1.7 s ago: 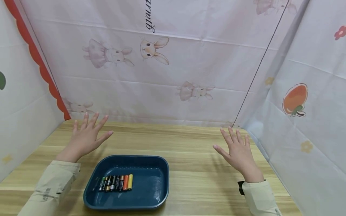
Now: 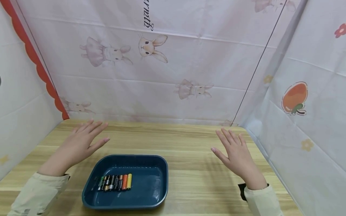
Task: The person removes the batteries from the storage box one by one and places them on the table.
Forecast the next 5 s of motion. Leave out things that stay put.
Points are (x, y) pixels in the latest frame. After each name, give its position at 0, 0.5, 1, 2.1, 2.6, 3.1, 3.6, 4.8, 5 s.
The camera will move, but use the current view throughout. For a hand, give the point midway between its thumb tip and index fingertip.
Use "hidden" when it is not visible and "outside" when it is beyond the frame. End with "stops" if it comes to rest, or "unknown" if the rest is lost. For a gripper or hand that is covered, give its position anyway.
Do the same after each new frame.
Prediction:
left hand: (106, 132) (107, 142) (105, 151) (103, 158) (105, 157) (105, 163) stops
right hand: (212, 140) (210, 142) (208, 148) (204, 158) (201, 155) (197, 156) (187, 153) (150, 145) (141, 148)

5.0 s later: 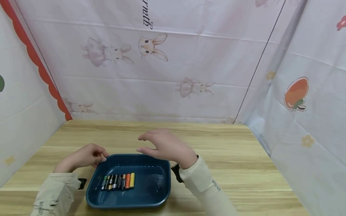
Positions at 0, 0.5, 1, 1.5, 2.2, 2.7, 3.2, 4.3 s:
yellow battery: (132, 181) (132, 181) (132, 181) hidden hidden hidden (132, 175) (178, 158)
left hand: (105, 160) (105, 158) (104, 157) (104, 158) (104, 153) (104, 156) stops
right hand: (135, 146) (121, 152) (125, 169) (128, 182) (126, 178) (126, 181) (130, 177) (175, 161)

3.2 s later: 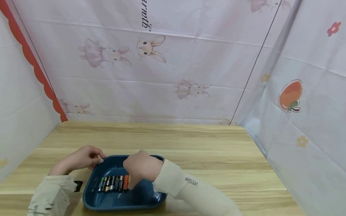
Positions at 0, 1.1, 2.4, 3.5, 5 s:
yellow battery: (130, 179) (177, 160) (177, 177) (178, 178) hidden
right hand: (130, 182) (175, 163) (177, 180) (177, 181) (121, 164)

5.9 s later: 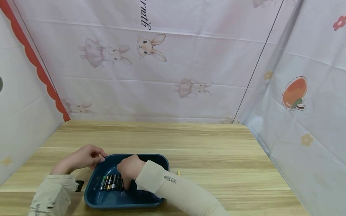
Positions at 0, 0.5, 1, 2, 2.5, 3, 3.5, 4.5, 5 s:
orange battery: hidden hidden hidden hidden (140, 165) (151, 157) (165, 152) (184, 164) (183, 174)
right hand: (122, 182) (122, 184) (123, 186) (132, 178) (138, 168) (150, 160) (163, 154) (183, 167) (181, 176)

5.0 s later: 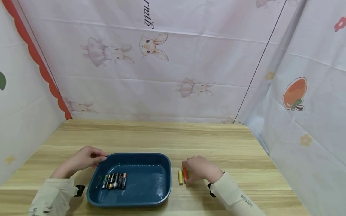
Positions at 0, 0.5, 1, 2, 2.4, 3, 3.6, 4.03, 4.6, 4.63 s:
right hand: (184, 177) (182, 179) (181, 178) (181, 172) (168, 157) (137, 159) (118, 177) (117, 183) stops

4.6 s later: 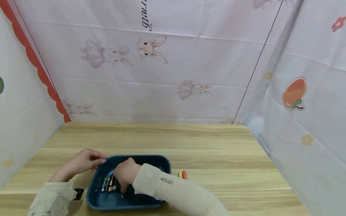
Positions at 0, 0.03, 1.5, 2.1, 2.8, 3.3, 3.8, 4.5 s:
black and copper battery: hidden hidden (134, 169) (153, 160) (179, 158) (189, 169) (189, 179) (189, 181)
right hand: (118, 186) (119, 186) (132, 172) (151, 164) (177, 161) (188, 173) (186, 180) (188, 183)

